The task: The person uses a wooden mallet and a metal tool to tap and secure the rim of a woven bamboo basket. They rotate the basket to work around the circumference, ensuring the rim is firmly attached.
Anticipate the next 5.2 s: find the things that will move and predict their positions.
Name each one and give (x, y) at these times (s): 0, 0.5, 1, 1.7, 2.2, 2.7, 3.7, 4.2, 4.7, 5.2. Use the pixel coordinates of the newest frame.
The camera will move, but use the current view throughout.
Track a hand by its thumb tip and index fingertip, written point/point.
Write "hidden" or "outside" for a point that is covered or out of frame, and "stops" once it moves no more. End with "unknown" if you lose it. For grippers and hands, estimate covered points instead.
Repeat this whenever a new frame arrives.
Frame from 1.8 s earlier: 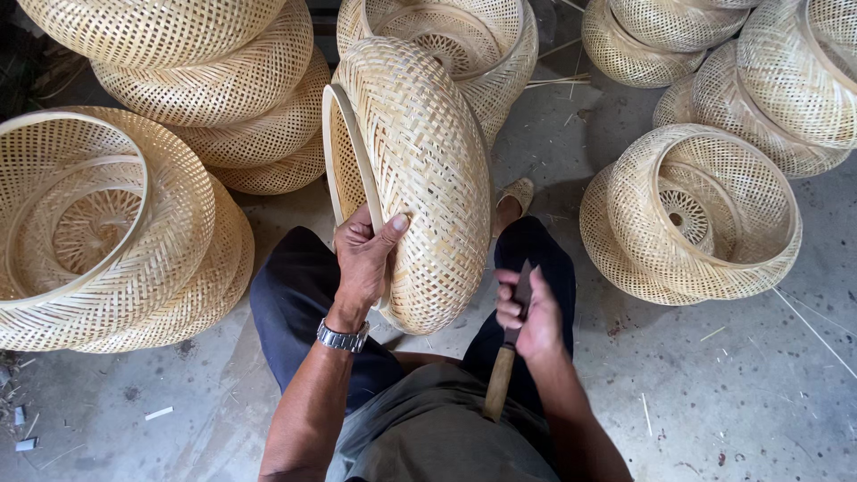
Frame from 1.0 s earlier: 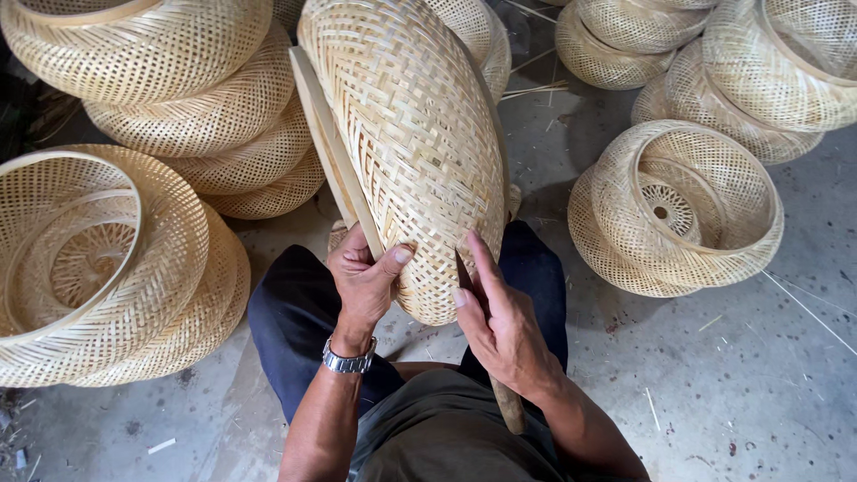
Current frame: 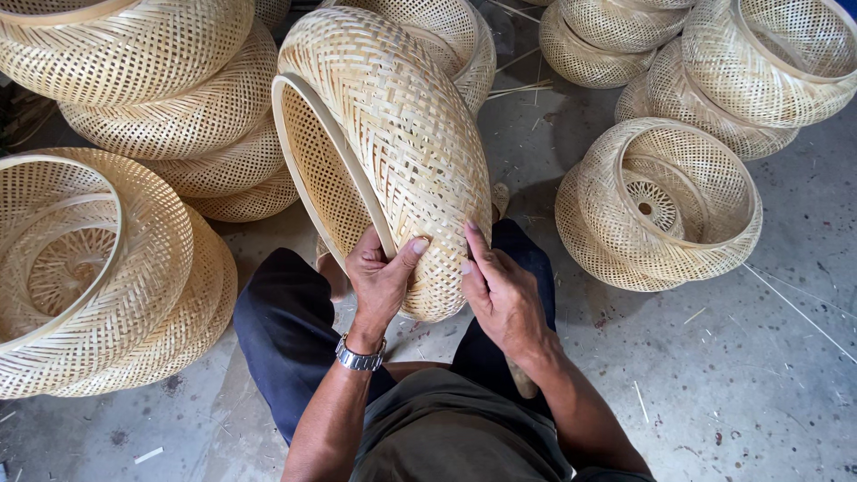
round woven bamboo basket: (384, 163) (393, 178) (400, 188) (395, 195) (406, 212) (415, 230) (425, 253) stops
wooden-handled metal knife: (498, 319) (571, 269) (504, 290) (515, 267) (522, 254) (524, 261) (583, 234) (576, 222) (601, 172) (585, 196)
left hand: (422, 243)/(410, 222) (389, 239)/(391, 220) (383, 239)/(390, 224) (400, 247)/(404, 234) (425, 275)/(429, 267) (432, 307)/(434, 294) (474, 323)/(470, 317) (474, 325)/(470, 320) stops
right hand: (469, 267)/(474, 223) (572, 201)/(581, 181) (460, 263)/(462, 249) (453, 247)/(458, 243) (511, 196)/(484, 199) (512, 197)/(507, 229) (484, 254)/(466, 194) (476, 237)/(462, 224) (519, 121)/(492, 96) (495, 215)/(473, 188)

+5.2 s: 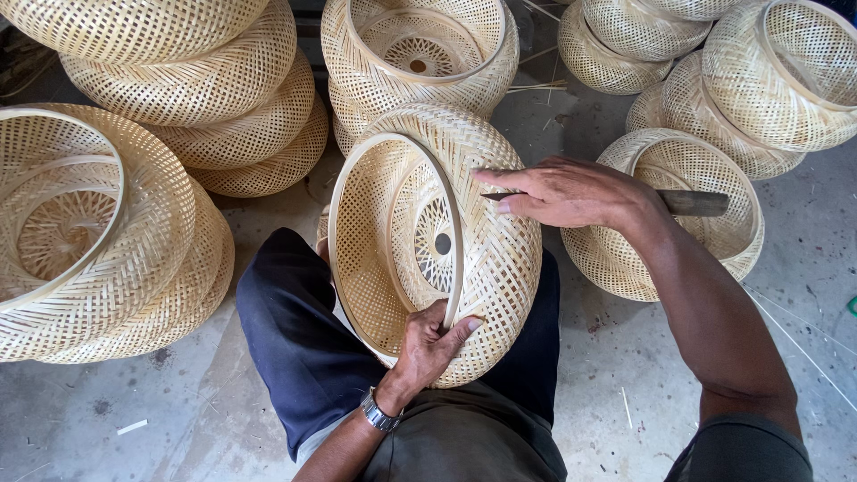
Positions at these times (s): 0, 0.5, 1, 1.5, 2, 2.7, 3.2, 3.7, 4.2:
round woven bamboo basket: (434, 245) (433, 246) (436, 247) (458, 226) (430, 166) (382, 155) (393, 150) (426, 133) (418, 152)
wooden-handled metal knife: (605, 201) (616, 187) (566, 221) (560, 224) (559, 222) (513, 351) (510, 251) (547, 223) (553, 209)
left hand: (476, 326)/(474, 319) (474, 325)/(470, 320) (474, 329)/(474, 321) (395, 210)/(427, 208) (357, 167)/(408, 154) (312, 92)/(355, 76) (337, 39)/(385, 39) (389, 62)/(407, 42) (379, 84)/(396, 36)
right hand: (511, 212)/(490, 182) (526, 154)/(507, 141) (519, 153)/(515, 183) (504, 172)/(526, 139) (512, 192)/(529, 134) (514, 304)/(496, 298) (517, 195)/(485, 214) (555, 147)/(544, 168) (543, 127)/(535, 148)

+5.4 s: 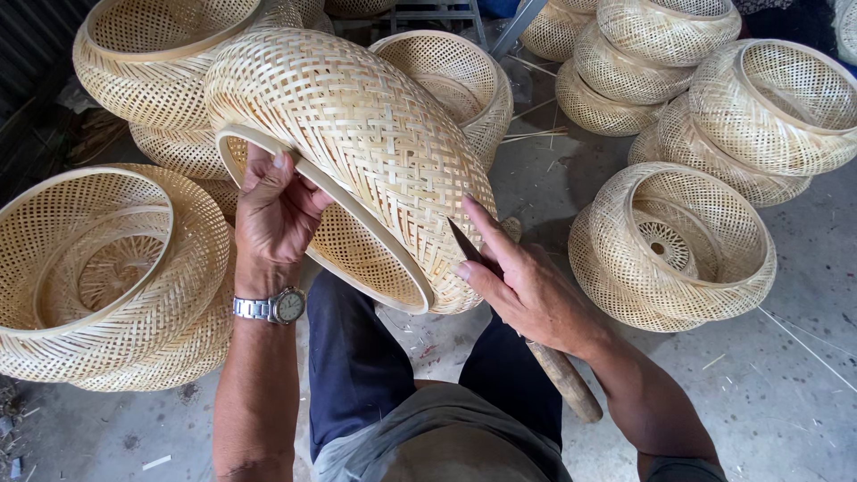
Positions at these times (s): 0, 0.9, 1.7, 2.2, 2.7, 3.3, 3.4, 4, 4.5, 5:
wooden-handled metal knife: (522, 319) (534, 303) (506, 304) (504, 298) (504, 300) (503, 301) (497, 298) (529, 279) (520, 249) (499, 230)
left hand: (282, 153)/(283, 110) (268, 154)/(271, 113) (324, 169)/(300, 123) (337, 174)/(309, 126) (338, 173)/(312, 127) (338, 173)/(308, 127) (339, 174)/(309, 128) (311, 165)/(286, 122) (320, 169)/(296, 125) (325, 169)/(301, 123)
right hand: (464, 271)/(468, 196) (490, 239)/(496, 193) (448, 261)/(460, 187) (452, 254)/(467, 180) (453, 253)/(465, 182) (455, 251)/(465, 185) (447, 246)/(456, 184) (506, 226)/(518, 179) (457, 222)/(464, 194) (444, 216)/(447, 194)

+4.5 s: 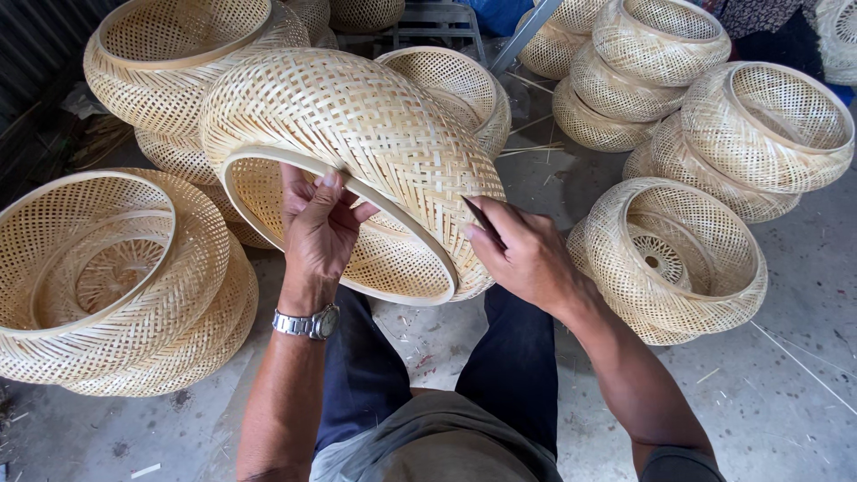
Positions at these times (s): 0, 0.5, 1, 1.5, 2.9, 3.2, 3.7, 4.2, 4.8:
round woven bamboo basket: (354, 174) (354, 176) (352, 180) (353, 180) (366, 188) (368, 189) (380, 198) (385, 201) (379, 197)
wooden-handled metal knife: (525, 257) (505, 239) (511, 243) (555, 222) (564, 186) (581, 182) (570, 179) (573, 168) (555, 190)
left hand: (334, 174)/(312, 131) (339, 174)/(317, 130) (336, 179)/(315, 131) (349, 176)/(325, 128) (374, 184)/(348, 137) (377, 188)/(351, 138) (381, 194)/(354, 138) (383, 200)/(353, 141) (372, 196)/(345, 141)
right hand: (465, 229)/(472, 203) (452, 223)/(456, 203) (455, 233)/(464, 185) (456, 242)/(421, 183) (455, 211)/(410, 152) (452, 211)/(409, 170) (465, 214)/(419, 195) (458, 165)/(421, 140) (465, 198)/(428, 132)

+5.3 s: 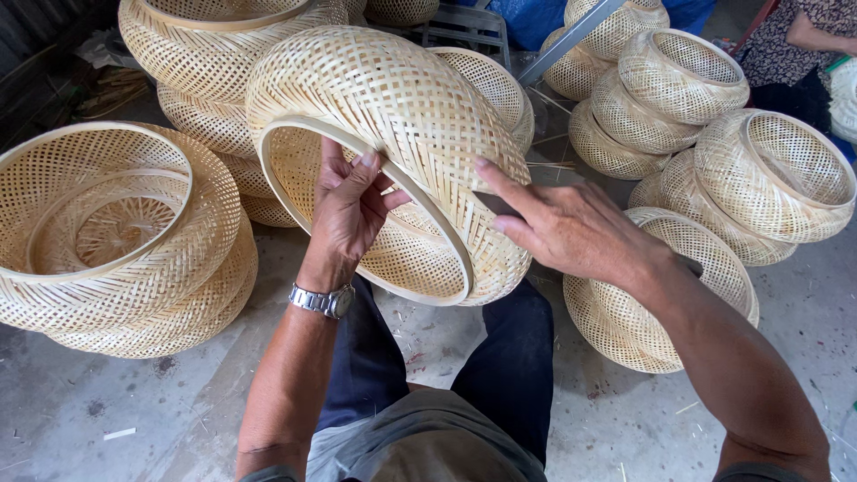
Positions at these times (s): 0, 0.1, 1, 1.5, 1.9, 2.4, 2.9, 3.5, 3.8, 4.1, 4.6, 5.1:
round woven bamboo basket: (388, 165) (386, 161) (380, 150) (381, 152) (380, 152) (383, 152) (385, 152) (380, 152) (372, 146) (370, 144) (361, 143) (362, 146)
wooden-handled metal knife: (587, 233) (583, 239) (575, 235) (576, 240) (586, 253) (581, 256) (574, 249) (553, 260) (541, 266) (534, 249) (542, 234) (542, 222)
left hand: (371, 153)/(352, 106) (369, 151)/(348, 102) (374, 128)/(353, 89) (377, 134)/(355, 91) (375, 133)/(356, 94) (372, 132)/(353, 90) (372, 130)/(354, 89) (346, 121)/(333, 81) (319, 111)/(314, 80) (319, 111)/(312, 78) (306, 113)/(294, 79) (298, 116)/(290, 86)
right hand: (499, 230)/(478, 162) (497, 237)/(474, 171) (480, 214)/(504, 204) (476, 221)/(497, 206) (484, 231)/(500, 216) (483, 237)/(504, 220) (486, 233)/(461, 189) (539, 168)/(541, 124) (490, 244)/(476, 197) (484, 224)/(481, 164) (497, 191)/(510, 145) (480, 207)/(479, 142)

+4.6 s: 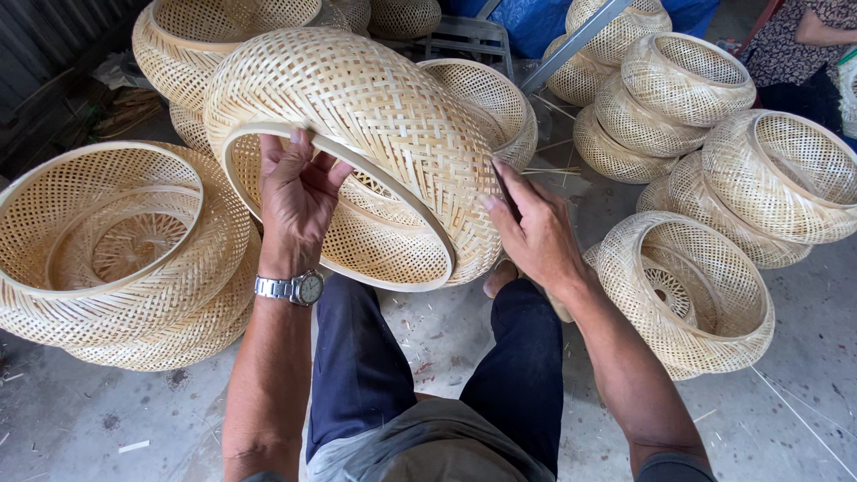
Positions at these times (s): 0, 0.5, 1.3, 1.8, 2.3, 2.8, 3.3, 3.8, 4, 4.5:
round woven bamboo basket: (354, 158) (354, 161) (365, 170) (368, 173) (367, 171) (377, 179) (376, 176) (370, 175) stops
wooden-handled metal knife: (533, 241) (532, 229) (563, 211) (563, 219) (570, 212) (560, 229) (555, 235) (516, 251) (510, 248) (517, 243)
left hand: (298, 132)/(287, 99) (290, 135)/(283, 107) (299, 140)/(303, 114) (301, 142)/(306, 115) (302, 142)/(308, 112) (308, 148)/(318, 120) (314, 147)/(320, 117) (323, 151)/(320, 118) (325, 153)/(320, 118) (318, 151)/(314, 115)
right hand: (487, 200)/(498, 154) (471, 216)/(466, 153) (472, 224)/(437, 195) (477, 232)/(444, 185) (476, 229)/(441, 200) (478, 214)/(453, 186) (495, 218)/(495, 171) (458, 237)/(452, 195) (451, 235)/(447, 199) (465, 219)/(462, 185)

